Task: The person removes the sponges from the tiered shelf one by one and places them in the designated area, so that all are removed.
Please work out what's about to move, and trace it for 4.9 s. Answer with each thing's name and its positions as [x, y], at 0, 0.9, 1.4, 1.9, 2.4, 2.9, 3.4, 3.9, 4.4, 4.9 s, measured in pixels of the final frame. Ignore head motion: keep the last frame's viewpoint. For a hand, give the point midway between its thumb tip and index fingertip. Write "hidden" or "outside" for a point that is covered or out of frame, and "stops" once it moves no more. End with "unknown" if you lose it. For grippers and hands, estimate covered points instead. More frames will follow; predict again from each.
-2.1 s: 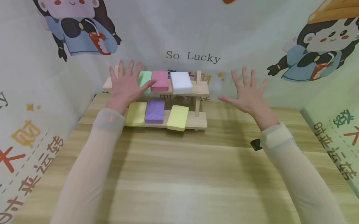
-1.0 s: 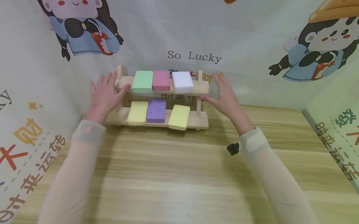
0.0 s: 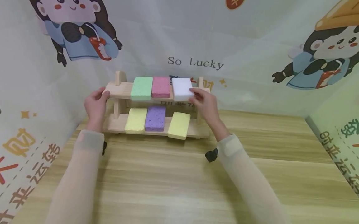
white sponge: [183, 89] [202, 89] [224, 98] [230, 110] [229, 120] [228, 122] [225, 123] stops
right hand: [185, 95] [203, 95] [223, 104] [227, 114] [227, 122] [227, 125] [230, 123] [229, 120] [225, 115] [219, 111]

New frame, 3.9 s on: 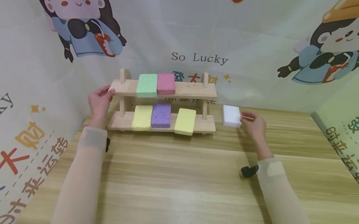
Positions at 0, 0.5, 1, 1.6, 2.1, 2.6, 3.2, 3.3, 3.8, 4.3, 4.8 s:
right hand: [233, 116] [230, 111] [223, 107] [215, 102] [203, 99] [193, 96] [180, 93] [179, 93] [173, 92] [171, 90] [168, 91]

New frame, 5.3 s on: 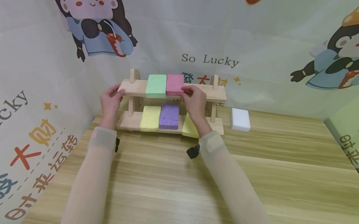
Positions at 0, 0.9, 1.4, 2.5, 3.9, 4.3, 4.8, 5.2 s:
pink sponge: [175, 85] [176, 85] [178, 84] [189, 82] [212, 82] [221, 83] [230, 86] [239, 88]
right hand: [177, 92] [178, 92] [181, 91] [192, 90] [213, 91] [221, 93] [229, 95] [237, 98]

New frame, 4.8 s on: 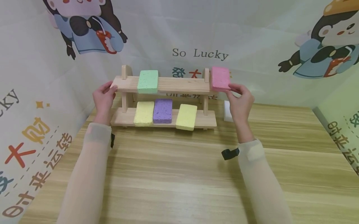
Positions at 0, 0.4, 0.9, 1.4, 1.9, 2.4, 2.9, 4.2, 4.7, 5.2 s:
pink sponge: [220, 79] [229, 81] [237, 87] [245, 93] [250, 100] [252, 106] [251, 113] stops
right hand: [220, 88] [228, 91] [236, 96] [243, 101] [246, 107] [249, 112] [248, 117] [251, 120] [251, 116] [244, 107]

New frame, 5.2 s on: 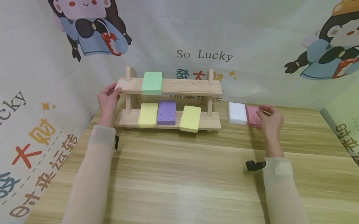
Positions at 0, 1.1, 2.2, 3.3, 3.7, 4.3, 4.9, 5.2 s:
green sponge: [152, 83] [152, 83] [152, 83] [153, 83] [154, 84] [159, 85] [167, 82] [171, 81]
right hand: [248, 109] [202, 88] [162, 88] [156, 88] [159, 87] [165, 90] [174, 86] [177, 86]

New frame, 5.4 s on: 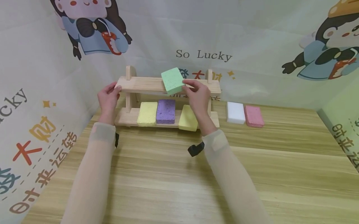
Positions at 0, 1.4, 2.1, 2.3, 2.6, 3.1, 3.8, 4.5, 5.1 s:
green sponge: [173, 81] [186, 83] [193, 82] [194, 82] [197, 82] [205, 83] [219, 84] [233, 86] [244, 91]
right hand: [178, 86] [191, 87] [197, 88] [199, 88] [202, 88] [210, 89] [223, 91] [234, 94] [244, 98]

